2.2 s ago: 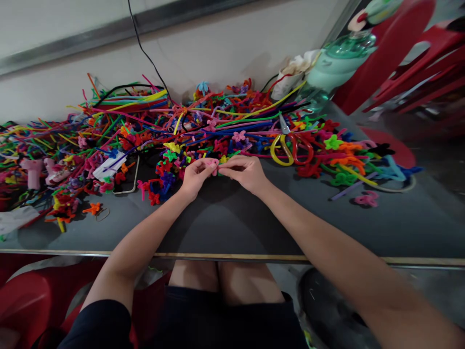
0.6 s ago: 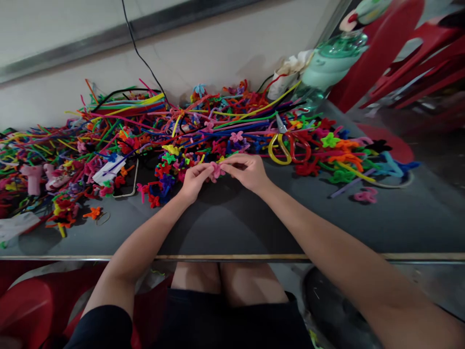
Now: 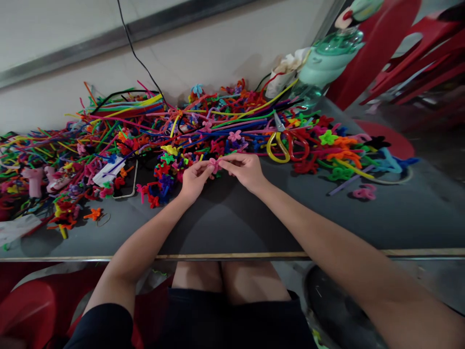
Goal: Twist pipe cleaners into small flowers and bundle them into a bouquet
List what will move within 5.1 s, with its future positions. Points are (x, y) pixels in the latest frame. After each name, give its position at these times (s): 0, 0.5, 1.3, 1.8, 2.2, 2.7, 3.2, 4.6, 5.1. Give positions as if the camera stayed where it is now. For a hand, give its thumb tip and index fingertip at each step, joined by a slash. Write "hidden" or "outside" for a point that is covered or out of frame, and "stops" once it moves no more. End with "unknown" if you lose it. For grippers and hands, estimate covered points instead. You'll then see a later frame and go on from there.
pink pipe cleaner flower: (215, 166) (216, 167) (215, 166) (214, 169) (214, 169) (215, 169) (219, 177) (219, 178) (218, 163)
left hand: (215, 166)/(214, 164) (215, 166)/(214, 167) (215, 166)/(215, 165) (216, 168)/(214, 171) (215, 167)/(214, 172) (216, 168)/(215, 174) (223, 177)/(220, 182) (219, 177)/(216, 180) (218, 169)/(211, 160)
right hand: (218, 163)/(218, 162) (217, 167)/(216, 168) (218, 165)/(214, 166) (217, 168)/(215, 169) (216, 167)/(219, 172) (216, 166)/(218, 169) (220, 173)/(220, 175) (216, 176)/(218, 175) (219, 162)/(223, 163)

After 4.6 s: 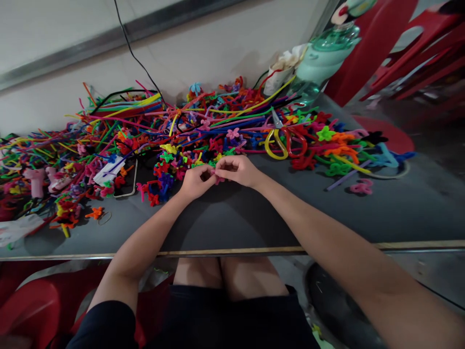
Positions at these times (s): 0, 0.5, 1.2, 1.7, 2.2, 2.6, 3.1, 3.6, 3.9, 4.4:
pink pipe cleaner flower: (217, 176) (216, 161) (213, 167) (212, 168) (215, 167) (216, 164) (210, 165) (212, 169) (210, 165) (215, 161)
left hand: (218, 175)/(215, 178) (217, 167)/(209, 158) (213, 165)/(213, 166) (216, 168)/(214, 168) (217, 170)/(218, 169) (216, 170)/(217, 162) (211, 166)/(211, 164) (215, 170)/(214, 168) (212, 166)/(212, 166) (214, 167)/(212, 163)
right hand: (214, 174)/(216, 173) (217, 161)/(221, 161) (216, 166)/(215, 170) (212, 173)/(215, 171) (217, 166)/(215, 165) (218, 162)/(217, 165) (215, 166)/(215, 170) (210, 174)/(215, 172) (218, 159)/(216, 160) (217, 161)/(219, 166)

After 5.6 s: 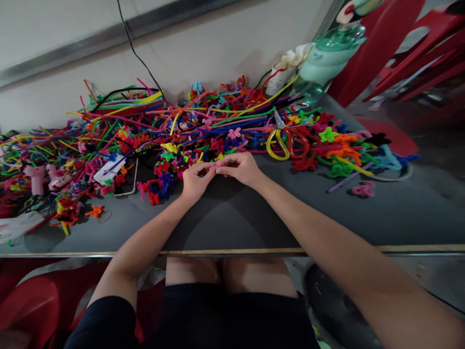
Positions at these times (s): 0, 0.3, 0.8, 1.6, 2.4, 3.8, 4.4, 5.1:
right hand: (214, 172)/(216, 168) (214, 171)/(216, 165) (216, 166)/(217, 169) (214, 163)/(215, 168) (216, 176)/(219, 176) (212, 172)/(212, 169) (212, 166)/(208, 158) (212, 165)/(205, 161)

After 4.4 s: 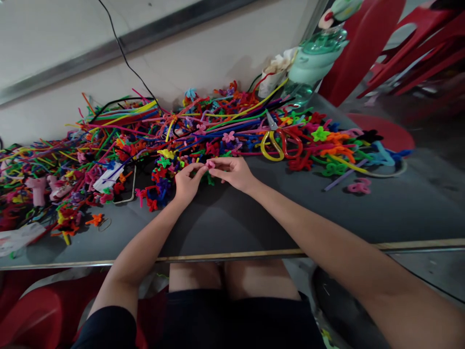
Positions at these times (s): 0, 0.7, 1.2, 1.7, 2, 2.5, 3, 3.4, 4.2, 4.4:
left hand: (207, 167)/(206, 167) (208, 167)/(208, 165) (213, 170)/(208, 170) (210, 169)/(211, 172) stops
right hand: (208, 171)/(205, 163) (208, 170)/(201, 167) (213, 166)/(209, 167) (210, 167)/(209, 171) (209, 168)/(209, 173) (211, 168)/(210, 171) (210, 172)/(212, 176) (210, 166)/(210, 166) (214, 170)/(211, 171) (213, 169)/(209, 170)

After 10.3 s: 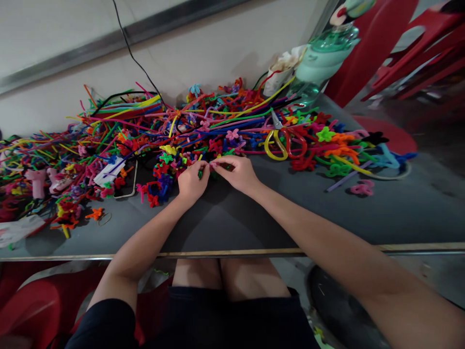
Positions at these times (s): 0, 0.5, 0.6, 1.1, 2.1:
pink pipe cleaner flower: (212, 166) (216, 169) (217, 165) (218, 157) (218, 161)
white paper card: (109, 173) (109, 173) (109, 173) (109, 173) (91, 139)
left hand: (208, 167)/(210, 168) (215, 167)/(213, 174) (215, 165)/(212, 172) (206, 160)/(208, 161) (90, 141)/(91, 147)
right hand: (214, 165)/(210, 165) (214, 167)/(212, 168) (219, 161)/(212, 164) (218, 165)/(216, 165) (223, 159)/(219, 153)

